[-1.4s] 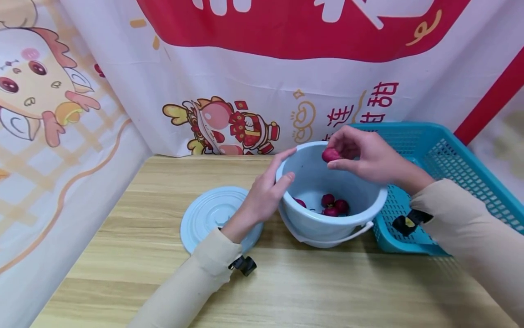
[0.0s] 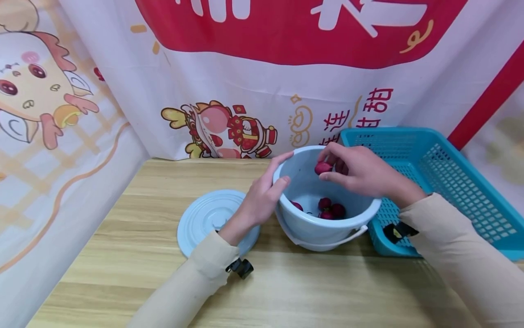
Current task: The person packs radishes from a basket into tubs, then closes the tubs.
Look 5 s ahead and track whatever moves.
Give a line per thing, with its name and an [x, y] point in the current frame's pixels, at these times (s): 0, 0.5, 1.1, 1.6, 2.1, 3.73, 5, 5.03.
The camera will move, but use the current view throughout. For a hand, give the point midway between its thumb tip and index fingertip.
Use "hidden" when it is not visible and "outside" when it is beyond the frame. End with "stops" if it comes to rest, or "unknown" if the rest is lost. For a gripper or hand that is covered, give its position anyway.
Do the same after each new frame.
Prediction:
red radish: [323, 169] [313, 198] stops
right hand: [315, 172] [317, 170] [321, 171] [341, 140] [356, 141] [355, 164] [322, 147] [321, 149]

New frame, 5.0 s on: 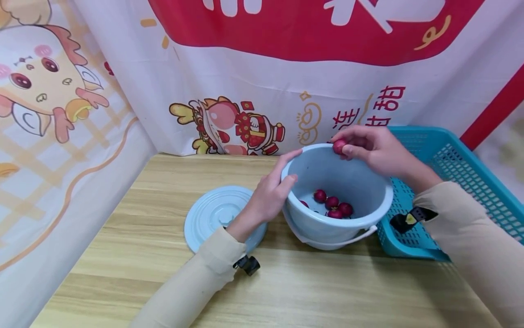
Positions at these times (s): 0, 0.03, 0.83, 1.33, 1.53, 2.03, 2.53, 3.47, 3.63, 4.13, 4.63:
red radish: [340, 147] [338, 149] [327, 183] hidden hidden hidden hidden hidden hidden hidden hidden
left hand: [295, 161] [295, 162] [295, 161] [295, 161] [294, 161] [294, 161] [295, 161] [294, 162] [294, 162] [249, 161] [209, 168]
right hand: [332, 145] [330, 147] [326, 159] [327, 162] [327, 162] [328, 161] [330, 162] [330, 159] [330, 159] [324, 154] [269, 141]

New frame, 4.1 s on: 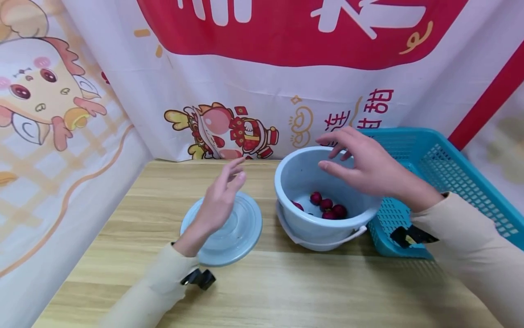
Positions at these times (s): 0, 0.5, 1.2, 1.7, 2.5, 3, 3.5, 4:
round light blue lid: [221, 227] [221, 227] [221, 227] [218, 226] [215, 215] [214, 201] [222, 167] [296, 160]
left hand: [241, 164] [203, 171] [178, 193] [179, 199] [174, 194] [173, 189] [183, 169] [246, 162]
right hand: [313, 156] [259, 143] [230, 197] [233, 203] [236, 196] [237, 181] [252, 143] [329, 131]

